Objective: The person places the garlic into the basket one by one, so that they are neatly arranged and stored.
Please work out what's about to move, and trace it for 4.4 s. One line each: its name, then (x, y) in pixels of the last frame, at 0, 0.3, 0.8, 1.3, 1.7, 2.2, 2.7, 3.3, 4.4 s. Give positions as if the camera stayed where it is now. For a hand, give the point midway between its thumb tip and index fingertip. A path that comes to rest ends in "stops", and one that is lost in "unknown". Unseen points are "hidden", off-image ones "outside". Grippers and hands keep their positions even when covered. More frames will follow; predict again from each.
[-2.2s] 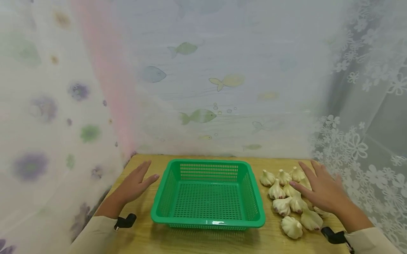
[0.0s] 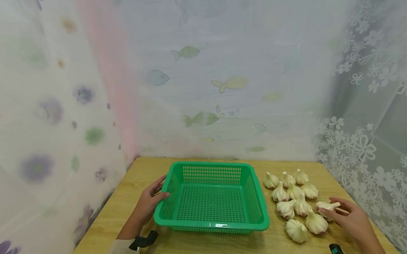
white garlic bulb: (326, 210) (326, 209) (328, 207) (329, 203) (321, 192) (293, 179) (268, 171) (244, 167) (210, 176)
right hand: (324, 200) (324, 202) (329, 204) (331, 200) (322, 189) (291, 177) (266, 169) (241, 165) (207, 174)

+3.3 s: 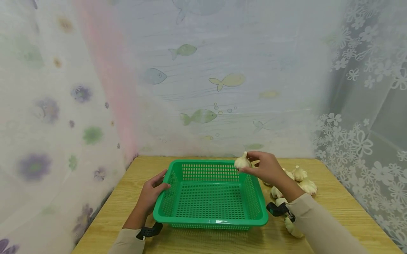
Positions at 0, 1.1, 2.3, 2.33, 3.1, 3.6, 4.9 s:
white garlic bulb: (242, 164) (209, 174) (186, 179) stops
right hand: (240, 162) (206, 172) (186, 177) (186, 177) (184, 179) (186, 175) (206, 158)

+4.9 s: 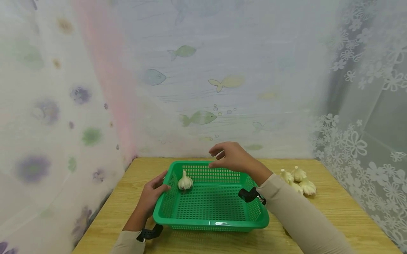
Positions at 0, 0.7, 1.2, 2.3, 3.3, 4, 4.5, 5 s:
white garlic bulb: (315, 220) (315, 220) (315, 220) (315, 220) (314, 221) (317, 221) (322, 218) (323, 212)
right hand: (206, 161) (240, 165) (261, 171) (302, 194) (310, 207) (314, 211) (315, 207) (317, 200)

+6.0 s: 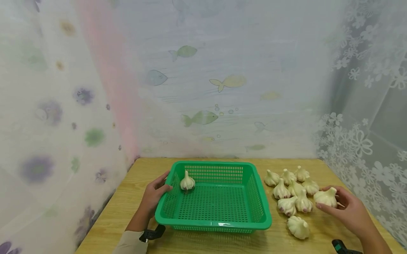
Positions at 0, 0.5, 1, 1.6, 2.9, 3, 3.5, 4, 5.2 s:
white garlic bulb: (326, 199) (319, 187) (296, 176) (267, 169) (226, 171) (224, 171) (213, 174) (208, 177) (203, 184)
right hand: (317, 196) (310, 185) (288, 175) (261, 169) (223, 169) (221, 169) (211, 173) (206, 178) (203, 183)

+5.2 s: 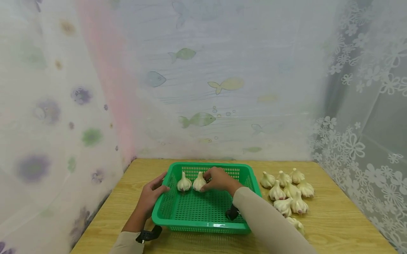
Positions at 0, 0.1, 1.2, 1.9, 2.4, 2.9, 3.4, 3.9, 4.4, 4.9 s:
right hand: (199, 184) (199, 184) (199, 185) (201, 176) (212, 174) (230, 176) (256, 182) (280, 184) (297, 186) (299, 191)

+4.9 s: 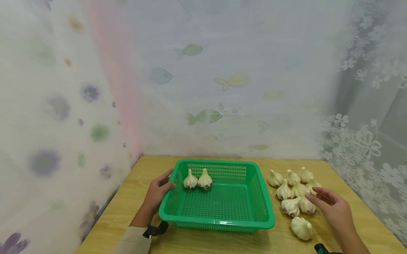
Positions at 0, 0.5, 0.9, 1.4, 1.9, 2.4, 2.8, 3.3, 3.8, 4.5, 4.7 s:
white garlic bulb: (307, 205) (307, 205) (307, 205) (307, 205) (307, 205) (308, 203) (310, 199) (318, 189) (308, 175) (272, 166) (264, 164)
right hand: (307, 190) (307, 193) (305, 195) (304, 196) (304, 197) (305, 197) (310, 194) (315, 186) (304, 173) (269, 162) (261, 159)

